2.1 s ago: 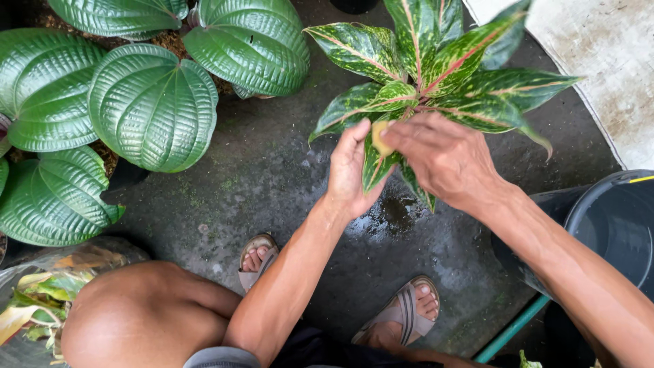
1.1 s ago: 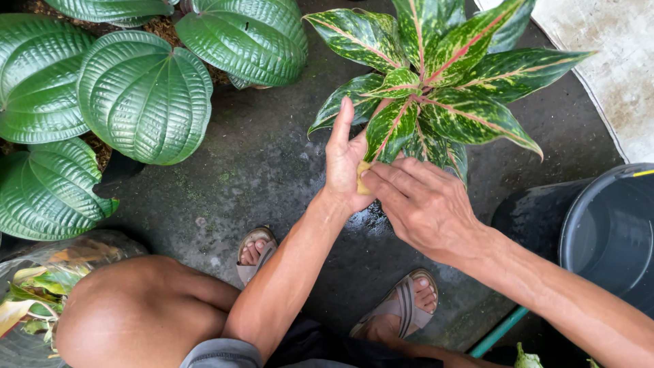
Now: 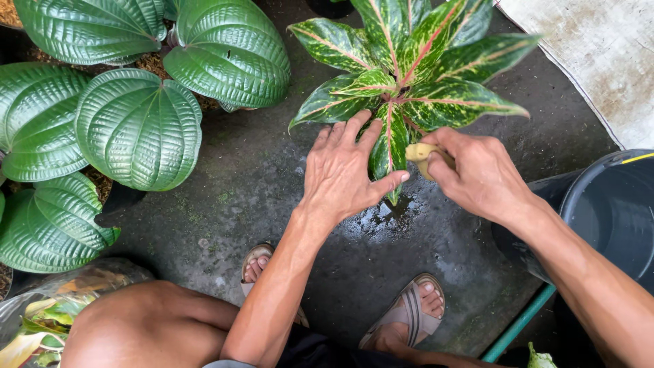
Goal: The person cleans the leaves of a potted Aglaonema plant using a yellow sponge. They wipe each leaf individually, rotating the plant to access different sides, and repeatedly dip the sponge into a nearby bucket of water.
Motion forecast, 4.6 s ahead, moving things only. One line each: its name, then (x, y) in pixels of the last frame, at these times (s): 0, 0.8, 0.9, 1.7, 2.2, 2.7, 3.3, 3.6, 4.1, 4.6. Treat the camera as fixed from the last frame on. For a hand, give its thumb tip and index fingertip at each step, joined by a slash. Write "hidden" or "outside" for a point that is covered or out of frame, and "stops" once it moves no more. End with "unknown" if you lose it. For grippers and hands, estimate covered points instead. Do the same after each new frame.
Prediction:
yellow sponge: (421, 155) (378, 131) (387, 122) (387, 133) (390, 122) (380, 120) (380, 115) (364, 143) (352, 185) (364, 242)
left hand: (408, 176)/(376, 119) (359, 131)/(368, 116) (357, 129)/(369, 112) (344, 122)/(359, 113) (367, 136)/(374, 120) (359, 132)/(378, 117) (358, 134)/(378, 120) (359, 126)/(376, 119) (358, 132)/(376, 117) (358, 133)/(373, 114)
right hand: (430, 160)/(425, 146) (398, 148)/(391, 120) (401, 141)/(392, 110) (401, 148)/(396, 127) (401, 129)/(396, 112) (400, 134)/(394, 115) (393, 126)/(393, 102) (380, 166)/(371, 144) (372, 200)/(361, 180) (385, 236)/(375, 226)

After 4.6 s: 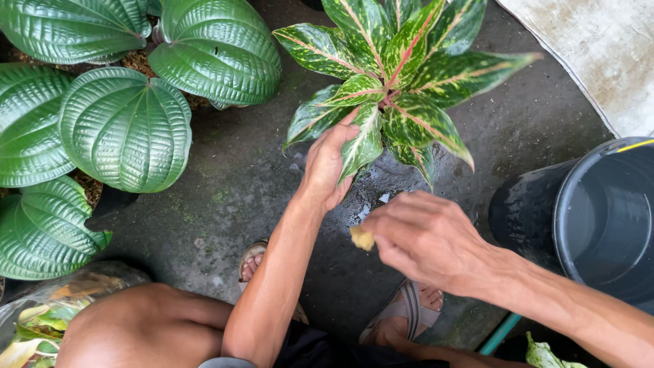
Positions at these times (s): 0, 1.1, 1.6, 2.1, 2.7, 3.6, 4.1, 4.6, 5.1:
yellow sponge: (362, 238) (414, 274) hidden hidden (416, 190) hidden hidden (367, 142) (372, 156)
left hand: (353, 128)/(368, 108) (367, 156)/(365, 118) (401, 256)/(404, 253) (349, 119)/(360, 122) (344, 126)/(338, 117) (344, 119)/(372, 102) (335, 112)/(381, 95) (320, 112)/(377, 99) (332, 103)/(380, 94)
right hand: (382, 232)/(372, 221) (420, 273)/(428, 267) (429, 137)/(425, 120) (391, 122)/(390, 96) (423, 180)/(428, 176) (408, 136)/(409, 129) (408, 139)/(401, 113) (398, 147)/(385, 140) (397, 162)/(382, 155)

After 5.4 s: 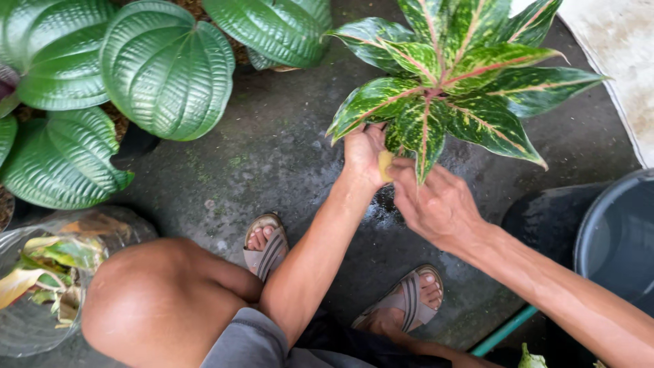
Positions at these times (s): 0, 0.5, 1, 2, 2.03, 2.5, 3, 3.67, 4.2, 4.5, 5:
yellow sponge: (385, 166) (453, 197) (433, 179) (394, 145) (393, 144) (391, 186) (487, 203) (435, 129) (399, 131) (411, 118) (395, 149)
left hand: (366, 90)/(409, 87) (422, 154)/(406, 150) (399, 115)/(406, 128) (396, 112)/(419, 109) (395, 112)/(418, 111) (387, 124)/(404, 117) (397, 116)/(404, 125) (416, 148)/(425, 133) (405, 165)/(415, 125) (405, 167)/(412, 121) (368, 96)/(419, 106)
right hand: (400, 189)/(394, 173) (466, 202)/(463, 192) (418, 143)/(424, 139) (416, 150)/(409, 138) (411, 155)/(404, 141) (407, 199)/(398, 182) (500, 214)/(491, 195) (453, 146)/(446, 117) (423, 159)/(411, 122) (429, 143)/(420, 114) (423, 161)/(402, 145)

